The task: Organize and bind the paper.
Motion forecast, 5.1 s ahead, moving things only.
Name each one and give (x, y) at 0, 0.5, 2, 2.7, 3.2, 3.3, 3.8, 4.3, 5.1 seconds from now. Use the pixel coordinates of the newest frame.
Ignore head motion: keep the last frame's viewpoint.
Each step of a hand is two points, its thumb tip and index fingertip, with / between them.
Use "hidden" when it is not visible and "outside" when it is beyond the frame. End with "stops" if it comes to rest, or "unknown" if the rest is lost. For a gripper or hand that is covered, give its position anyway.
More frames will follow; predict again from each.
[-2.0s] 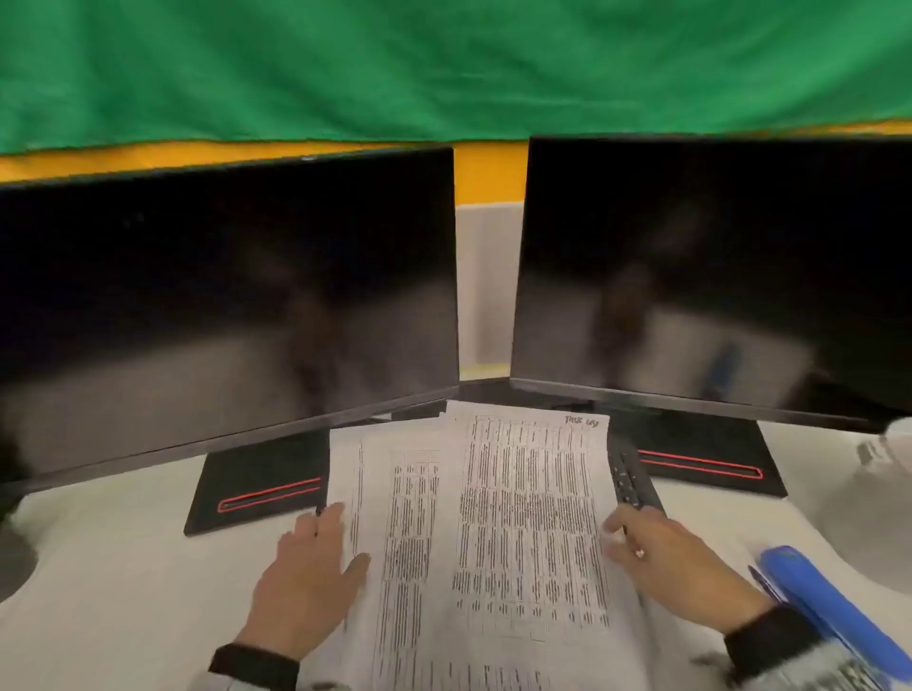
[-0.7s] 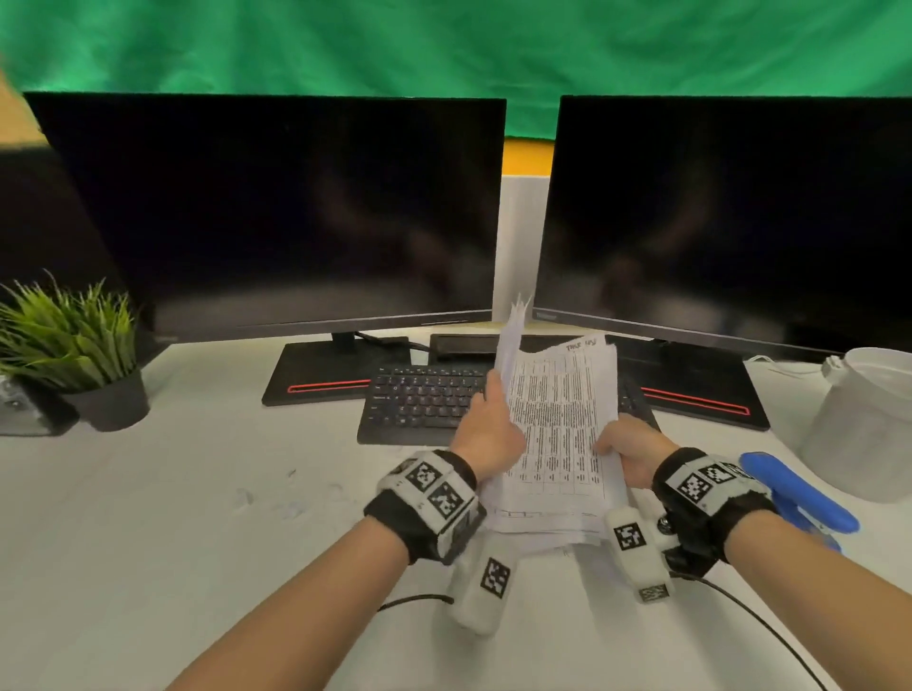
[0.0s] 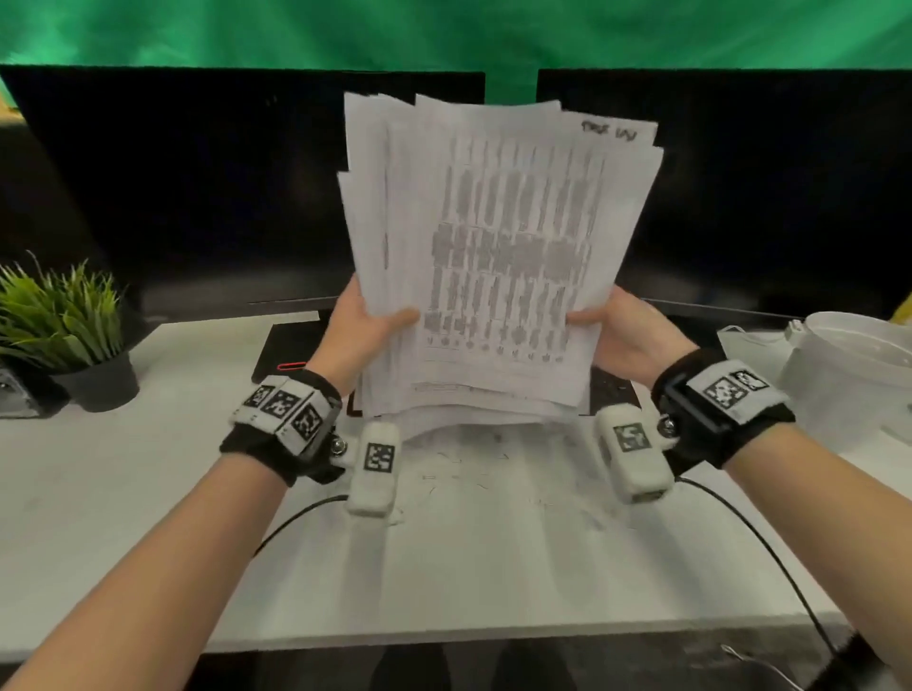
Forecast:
stack of printed paper sheets: (492, 264) (443, 281) (479, 329) (513, 319) (471, 352) (470, 362) (472, 368) (472, 371) (473, 248)
left hand: (416, 308)/(395, 266) (376, 297)/(364, 276) (409, 324)/(403, 303) (429, 258)/(395, 258) (375, 318)/(365, 300) (382, 329)/(369, 312) (360, 258)/(360, 300) (380, 277)/(369, 309) (398, 221)/(395, 205)
right hand: (562, 321)/(542, 272) (510, 291)/(504, 277) (543, 298)/(537, 280) (589, 271)/(583, 251) (558, 345)/(557, 325) (549, 353)/(549, 330) (550, 325)/(556, 288) (558, 322)/(548, 279) (558, 297)/(591, 277)

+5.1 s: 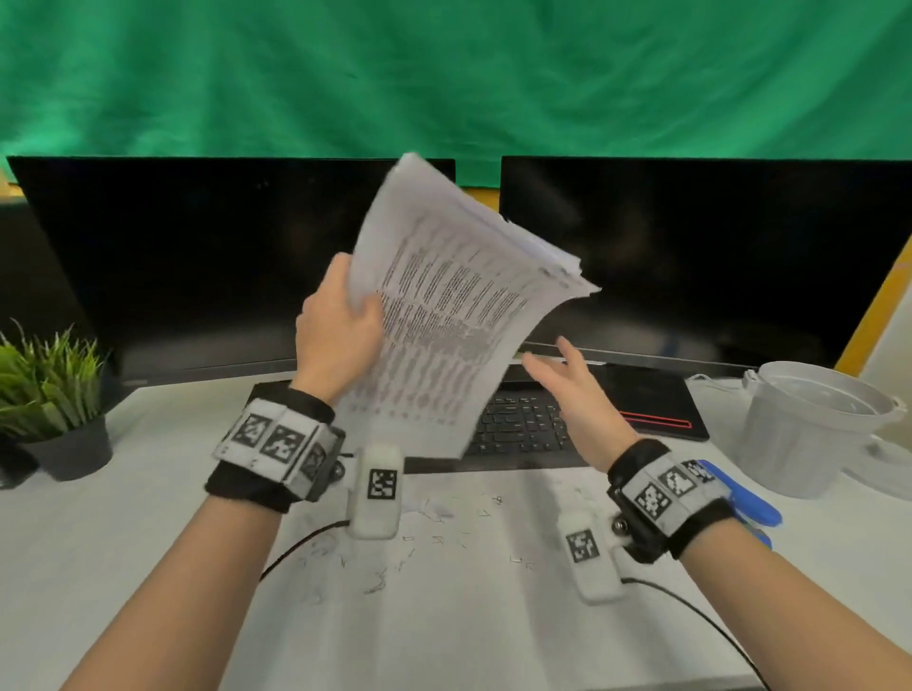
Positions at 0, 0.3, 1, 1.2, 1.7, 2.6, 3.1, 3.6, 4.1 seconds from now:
stack of printed paper sheets: (445, 313) (456, 377) (472, 413) (470, 414) (479, 411) (478, 411) (507, 439) (518, 540) (524, 542)
left hand: (375, 291)/(372, 277) (385, 367)/(377, 350) (411, 418)/(393, 398) (409, 421)/(395, 405) (401, 335)/(397, 334) (398, 333)/(399, 310) (411, 326)/(410, 322) (428, 443)/(421, 438) (422, 441)/(419, 445)
right hand: (525, 356)/(556, 336) (525, 353)/(523, 339) (533, 336)/(533, 291) (552, 325)/(550, 279) (544, 361)/(555, 337) (536, 403)/(531, 372) (561, 392)/(555, 372) (569, 492)/(566, 482) (689, 473)/(699, 463)

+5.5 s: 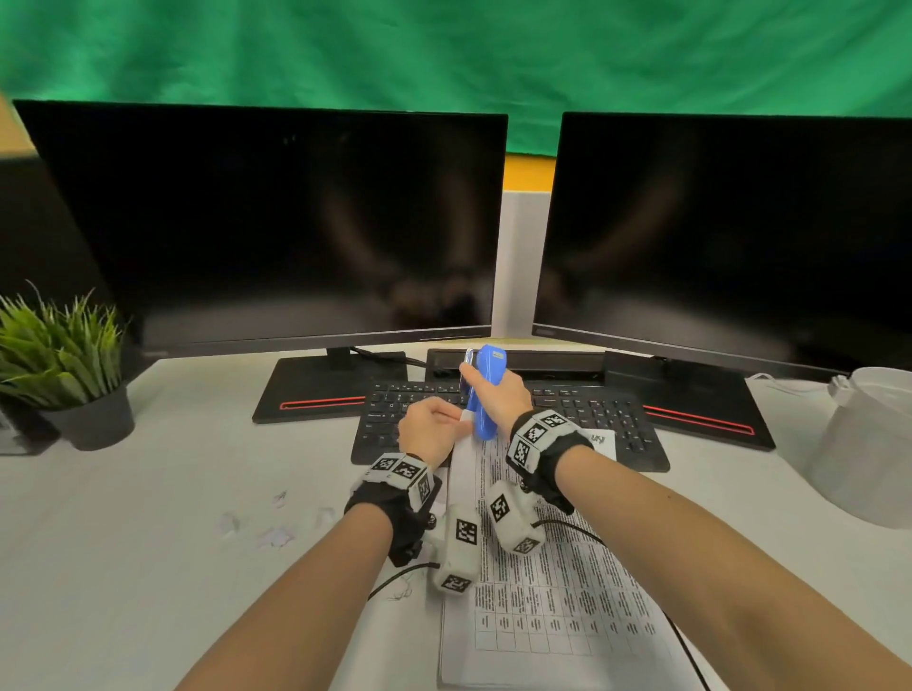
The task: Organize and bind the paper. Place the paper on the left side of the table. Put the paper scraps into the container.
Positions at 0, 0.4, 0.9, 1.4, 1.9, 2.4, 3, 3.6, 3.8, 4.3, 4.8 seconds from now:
stack of printed paper sheets: (556, 563) (554, 568) (555, 574) (560, 574) (548, 568) (545, 523) (225, 417) (68, 561) (97, 554) stops
blue stapler: (487, 385) (485, 383) (468, 383) (466, 378) (479, 376) (706, 445) (725, 473) (744, 501) stops
bunch of white paper scraps: (274, 527) (274, 527) (274, 527) (274, 527) (274, 527) (274, 527) (274, 527) (274, 527) (274, 527) (377, 559) (535, 540)
left hand: (475, 424)/(465, 417) (470, 433)/(463, 423) (462, 441)/(458, 429) (490, 437)/(476, 430) (493, 442)/(463, 413) (466, 399)/(467, 388) (96, 350)/(117, 339) outside (44, 446)/(23, 416) (321, 511)/(293, 482) (489, 554)/(449, 506)
right hand: (465, 363)/(477, 382) (465, 359)/(477, 385) (443, 363)/(454, 385) (443, 362)/(454, 380) (457, 348)/(465, 370) (690, 430)/(709, 446) (707, 474)/(741, 438) (236, 550)/(223, 510) (226, 580)/(251, 535) (351, 525)/(374, 501) (586, 496)/(580, 477)

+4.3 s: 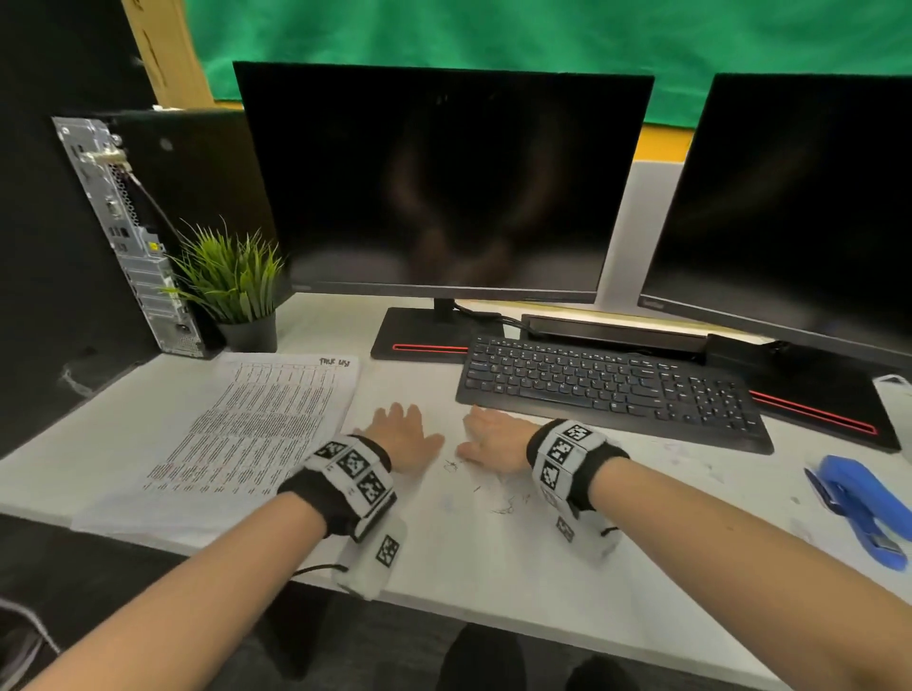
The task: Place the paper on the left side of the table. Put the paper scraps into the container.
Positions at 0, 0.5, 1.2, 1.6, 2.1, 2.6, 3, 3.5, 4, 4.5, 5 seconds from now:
bunch of white paper scraps: (477, 484) (628, 492) (552, 487) (671, 517) (625, 504) (625, 504) (638, 504) (626, 505) (625, 511) (629, 493) (645, 490)
left hand: (436, 433)/(410, 408) (586, 493)/(547, 450) (487, 482)/(446, 442) (648, 511)/(613, 479) (515, 491)/(495, 485) (511, 482)/(522, 479) (583, 454)/(598, 452) (578, 446)/(568, 436) (585, 528)/(584, 463) (630, 529)/(630, 494) (635, 467)/(637, 462)
right hand: (461, 449)/(477, 435) (686, 459)/(679, 444) (609, 491)/(625, 504) (814, 539)/(806, 523) (842, 552)/(834, 534) (775, 496)/(749, 478) (705, 504)/(700, 499) (680, 507)/(638, 496) (670, 568)/(673, 487) (642, 517)/(637, 511) (699, 499)/(698, 488)

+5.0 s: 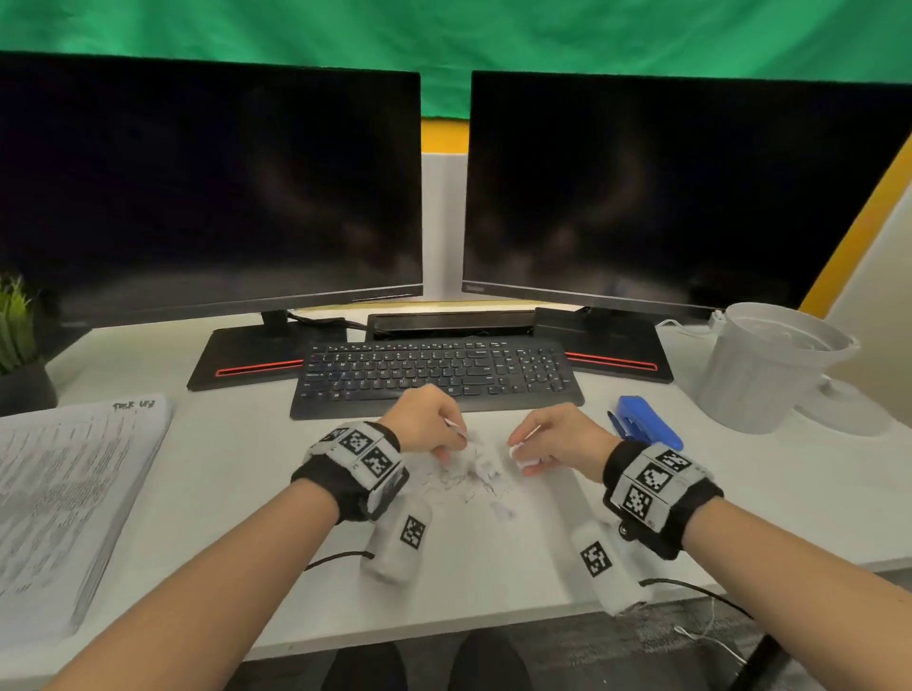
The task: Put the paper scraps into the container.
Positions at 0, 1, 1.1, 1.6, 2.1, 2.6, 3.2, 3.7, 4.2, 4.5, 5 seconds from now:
bunch of white paper scraps: (475, 463) (767, 289) (797, 291) (653, 387) (503, 486) (503, 486) (426, 484) (415, 488) (399, 498) (453, 491) (437, 496)
left hand: (462, 444)/(463, 439) (754, 301)/(751, 300) (787, 298)/(775, 299) (788, 290)/(801, 294) (561, 344)/(562, 348) (303, 464)/(302, 458) (388, 462)/(369, 424) (383, 491)/(382, 461) (331, 543)/(286, 490) (414, 517)/(394, 478) (336, 513)/(347, 512)
right hand: (517, 460)/(512, 451) (859, 327)/(820, 311) (851, 372)/(817, 352) (793, 435)/(768, 422) (586, 482)/(578, 452) (492, 464)/(487, 453) (469, 484)/(460, 474) (471, 484)/(450, 481) (432, 506)/(407, 484) (521, 490)/(502, 478) (505, 467)/(491, 441)

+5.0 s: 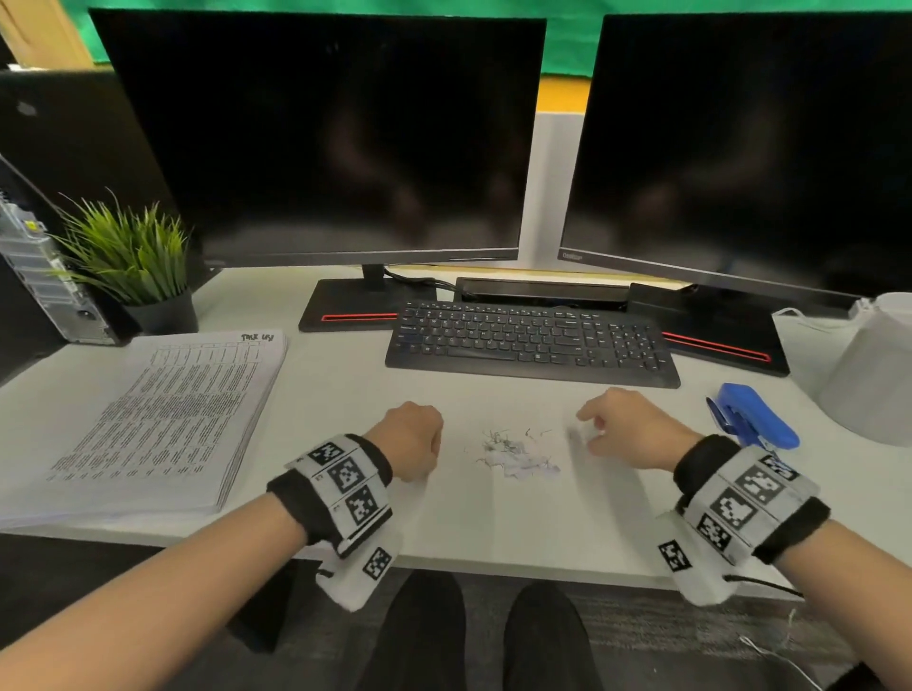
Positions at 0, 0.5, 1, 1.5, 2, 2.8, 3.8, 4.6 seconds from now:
bunch of white paper scraps: (516, 454) (516, 454) (527, 454) (520, 443) (523, 436) outside hidden (512, 443)
left hand: (425, 454)/(434, 456) (470, 409)/(478, 404) (529, 484)/(524, 441) (523, 440)/(519, 433) (522, 412)/(515, 416) outside/(908, 283) outside (460, 453)/(446, 441)
right hand: (592, 437)/(577, 411) (575, 453)/(574, 458) (525, 483)/(525, 459) (539, 437)/(528, 437) (567, 427)/(547, 434) outside outside (568, 453)/(547, 454)

